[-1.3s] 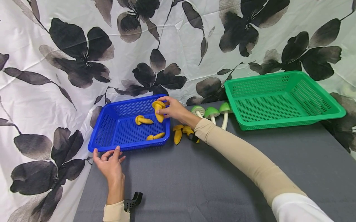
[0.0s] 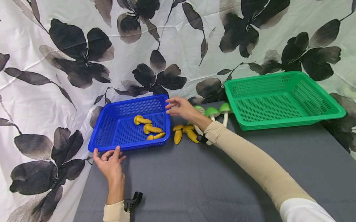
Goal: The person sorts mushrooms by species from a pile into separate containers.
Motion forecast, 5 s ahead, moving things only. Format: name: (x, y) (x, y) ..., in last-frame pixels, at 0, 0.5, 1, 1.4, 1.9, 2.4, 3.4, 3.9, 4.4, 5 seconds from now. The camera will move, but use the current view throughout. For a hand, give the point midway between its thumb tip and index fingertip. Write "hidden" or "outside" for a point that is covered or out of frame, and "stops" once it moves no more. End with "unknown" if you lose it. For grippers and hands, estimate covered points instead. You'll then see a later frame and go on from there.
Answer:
yellow toy mushroom: (190, 134) (190, 134) (190, 134) (190, 134) (190, 134) (190, 134) (187, 144) (187, 144) (186, 145) (186, 141)
right hand: (170, 106) (174, 111) (180, 118) (185, 122) (187, 127) (189, 128) (189, 139) (188, 142) (187, 142) (188, 137)

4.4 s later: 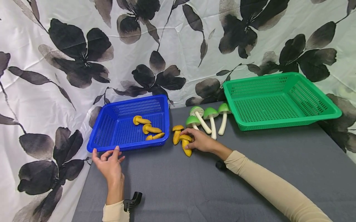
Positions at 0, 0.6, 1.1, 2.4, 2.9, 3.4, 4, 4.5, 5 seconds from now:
yellow toy mushroom: (186, 144) (186, 141) (186, 137) (175, 126) (170, 122) (167, 119) (162, 116) (161, 114) (159, 111)
right hand: (187, 142) (187, 137) (187, 133) (177, 120) (172, 117) (169, 114) (164, 112) (163, 109) (161, 107)

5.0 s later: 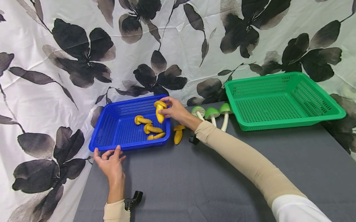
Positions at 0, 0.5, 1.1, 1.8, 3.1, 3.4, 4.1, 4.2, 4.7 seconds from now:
yellow toy mushroom: (160, 110) (158, 124) stops
yellow toy mushroom: (179, 134) (179, 134) (179, 134) (179, 134) (177, 138) (177, 139) (181, 141) stops
right hand: (162, 107) (164, 106) (173, 111) (177, 119) (179, 130) (181, 131) (180, 137) stops

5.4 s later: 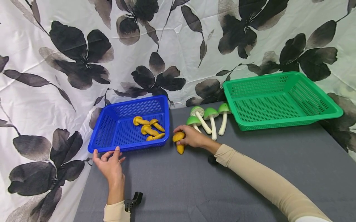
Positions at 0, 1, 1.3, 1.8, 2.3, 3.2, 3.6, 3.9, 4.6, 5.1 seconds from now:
yellow toy mushroom: (180, 142) (178, 135) (177, 132) (175, 126) (170, 122) (161, 116) (159, 113) (158, 112) (156, 127) (156, 127)
right hand: (179, 138) (180, 129) (179, 125) (178, 120) (172, 115) (165, 110) (163, 108) (162, 107) (165, 107) (165, 106)

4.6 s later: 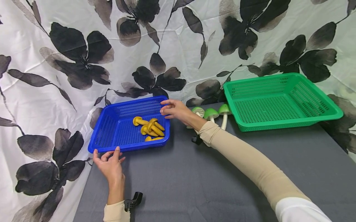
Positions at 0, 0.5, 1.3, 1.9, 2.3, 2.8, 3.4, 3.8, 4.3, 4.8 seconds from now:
green-capped toy mushroom with white stem: (192, 128) (192, 128) (192, 128) (192, 128) (192, 128) (192, 128) (192, 128) (192, 128) (192, 128) (196, 137)
left hand: (110, 148) (110, 148) (112, 144) (129, 132) (143, 127) (162, 126) (184, 126) (195, 130) (202, 132) (203, 130)
right hand: (165, 107) (165, 107) (184, 107) (218, 106) (245, 107) (274, 116) (302, 118) stops

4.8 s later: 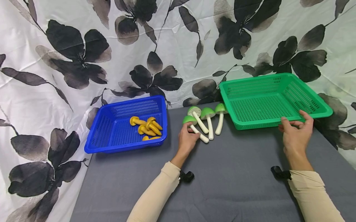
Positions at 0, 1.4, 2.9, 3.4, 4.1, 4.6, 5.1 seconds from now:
green-capped toy mushroom with white stem: (194, 128) (189, 117) (207, 98) (218, 94) (227, 91) (243, 105) (243, 105)
left hand: (200, 129) (196, 119) (215, 101) (225, 96) (233, 93) (233, 95) (212, 100)

